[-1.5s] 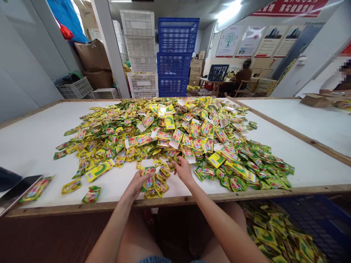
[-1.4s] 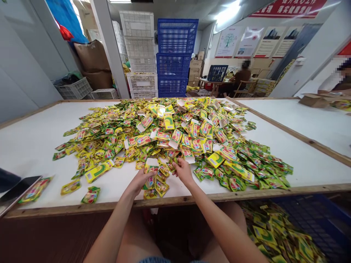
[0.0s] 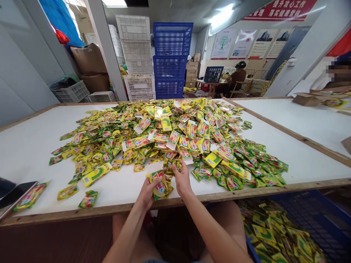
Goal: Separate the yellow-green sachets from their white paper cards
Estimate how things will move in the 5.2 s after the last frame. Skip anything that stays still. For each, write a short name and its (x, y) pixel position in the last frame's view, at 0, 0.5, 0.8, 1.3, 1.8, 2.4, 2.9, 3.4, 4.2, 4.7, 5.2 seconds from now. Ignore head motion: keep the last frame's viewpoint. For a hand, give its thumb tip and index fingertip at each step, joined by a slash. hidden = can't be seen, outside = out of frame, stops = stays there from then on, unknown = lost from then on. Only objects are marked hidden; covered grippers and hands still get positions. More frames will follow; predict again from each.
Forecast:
small yellow-green carton: (157, 183) (162, 191) (163, 193) (166, 186) (168, 188) (168, 192) (169, 193) (172, 195) (174, 199) (173, 200) (176, 187)
bunch of yellow-green sachets: (174, 167) (168, 170) (167, 175) (173, 175) (175, 175) (169, 177) (172, 179) (173, 178) (173, 179) (176, 179) (176, 176)
left hand: (162, 175)/(164, 168) (172, 183)/(171, 183) (173, 184)/(172, 184) (172, 183)/(171, 179) (178, 186)/(176, 186) (179, 184)/(176, 185) (179, 184)/(179, 189) (181, 183)/(180, 187) (180, 184)/(179, 185) (183, 189)/(178, 187) (186, 183)/(184, 177)
right hand: (172, 163)/(173, 161) (172, 166)/(171, 168) (172, 169)/(170, 172) (172, 171)/(175, 176) (174, 174)/(176, 178) (172, 173)/(169, 173) (173, 178)/(175, 180) (177, 174)/(178, 174) (175, 177)/(177, 174) (176, 182)/(178, 175) (181, 176)/(181, 177)

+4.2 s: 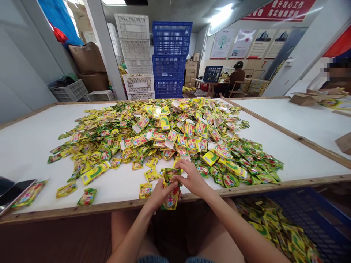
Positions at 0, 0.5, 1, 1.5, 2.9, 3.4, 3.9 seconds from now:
small yellow-green carton: (171, 196) (170, 196) (173, 184) (177, 182) (177, 181) (179, 183) hidden
left hand: (177, 182)/(176, 182) (179, 186)/(175, 184) (183, 180)/(181, 175) (183, 180)/(183, 177) (175, 173)/(175, 173) (175, 178)/(176, 174) (108, 170)/(98, 163)
right hand: (172, 175)/(174, 172) (173, 179)/(175, 173) (178, 174)/(178, 175) (177, 179)/(176, 182) (179, 173)/(178, 171) (186, 176)/(183, 175) (257, 194)/(256, 190)

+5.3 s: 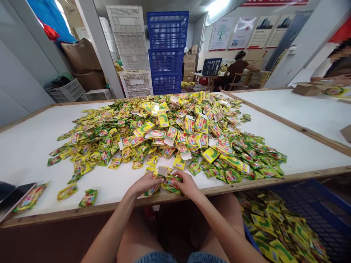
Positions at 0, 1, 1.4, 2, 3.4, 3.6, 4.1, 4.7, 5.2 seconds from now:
small yellow-green carton: (155, 183) (166, 183) (166, 184) (172, 182) (171, 180) (172, 179) (173, 181) (175, 181) hidden
bunch of yellow-green sachets: (172, 183) (170, 170) (168, 167) (172, 171) hidden hidden hidden hidden hidden
left hand: (166, 181)/(166, 178) (176, 178)/(175, 177) (178, 179)/(176, 177) (182, 178)/(180, 177) (169, 175)/(172, 174) (167, 173)/(167, 166) (170, 173)/(171, 172) (171, 179)/(173, 175) (170, 185)/(168, 173)
right hand: (173, 182)/(172, 177) (178, 167)/(174, 165) (175, 171)/(167, 164) (175, 170)/(173, 170) (175, 172)/(174, 171) (175, 172)/(174, 171) (174, 172)/(172, 172) (177, 176)/(174, 176) (246, 186)/(243, 183)

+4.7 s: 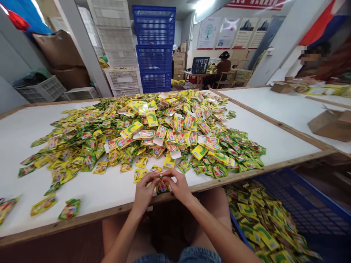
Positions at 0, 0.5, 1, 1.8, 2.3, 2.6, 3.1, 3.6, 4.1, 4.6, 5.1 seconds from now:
small yellow-green carton: (169, 161) (169, 161) (172, 162) (139, 181) (144, 191) (144, 191) (150, 188) (151, 188) (153, 187) (151, 185) (148, 186)
bunch of yellow-green sachets: hidden hidden hidden (196, 168) (160, 179) (162, 180) (156, 172) (153, 173) hidden hidden hidden
left hand: (160, 181)/(162, 176) (160, 187)/(158, 175) (156, 181)/(155, 173) (139, 171)/(143, 168) (149, 175)/(150, 174) (151, 176)/(152, 176) (166, 180)/(165, 178) (165, 181)/(164, 180) (164, 178)/(161, 169) (151, 177)/(144, 171) (149, 178)/(148, 171)
right hand: (166, 178)/(163, 177) (232, 182)/(229, 179) (174, 164)/(181, 156) (193, 170)/(196, 168) (166, 184)/(161, 180) (168, 184)/(165, 180) (160, 170)/(156, 170) (159, 170)/(154, 170) (153, 178)/(155, 183) (158, 177)/(158, 171) (156, 173)/(153, 167)

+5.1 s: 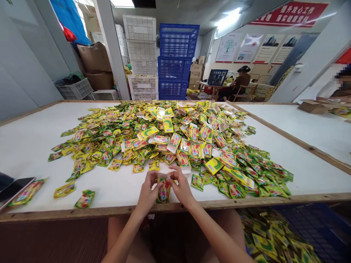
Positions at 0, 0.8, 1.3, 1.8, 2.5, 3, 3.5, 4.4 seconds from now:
small yellow-green carton: (184, 161) (184, 161) (184, 161) (183, 161) (148, 176) (152, 185) (157, 186) (162, 186)
bunch of yellow-green sachets: hidden hidden hidden hidden (197, 181) (170, 185) (169, 191) (168, 172)
left hand: (162, 181)/(161, 175) (161, 183)/(162, 182) (158, 185)/(160, 182) (165, 186)/(167, 182) (153, 179)/(156, 177) (158, 186)/(158, 183) (163, 193)/(167, 187) (172, 193)/(171, 192)
right hand: (169, 178)/(167, 171) (165, 184)/(163, 183) (250, 190)/(249, 191) (181, 163)/(184, 170) (198, 183)/(201, 178) (169, 190)/(167, 185) (170, 194)/(167, 186) (173, 171)/(166, 170)

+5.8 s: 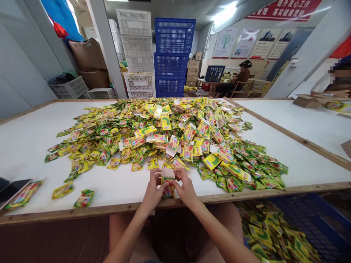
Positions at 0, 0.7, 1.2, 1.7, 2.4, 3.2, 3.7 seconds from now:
small yellow-green carton: (179, 164) (179, 164) (179, 164) (179, 164) (165, 176) (151, 183) (156, 187)
bunch of yellow-green sachets: hidden hidden hidden hidden hidden (179, 163) (176, 176)
left hand: (168, 181)/(164, 172) (165, 178)/(166, 177) (167, 183)/(168, 179) (171, 180)/(171, 179) (166, 182)/(167, 172) (161, 175)/(161, 170) (168, 186)/(174, 178)
right hand: (172, 180)/(171, 174) (170, 178)/(168, 177) (174, 182)/(171, 181) (249, 185)/(245, 181) (174, 177)/(170, 174) (178, 168)/(179, 163) (181, 173)/(177, 164)

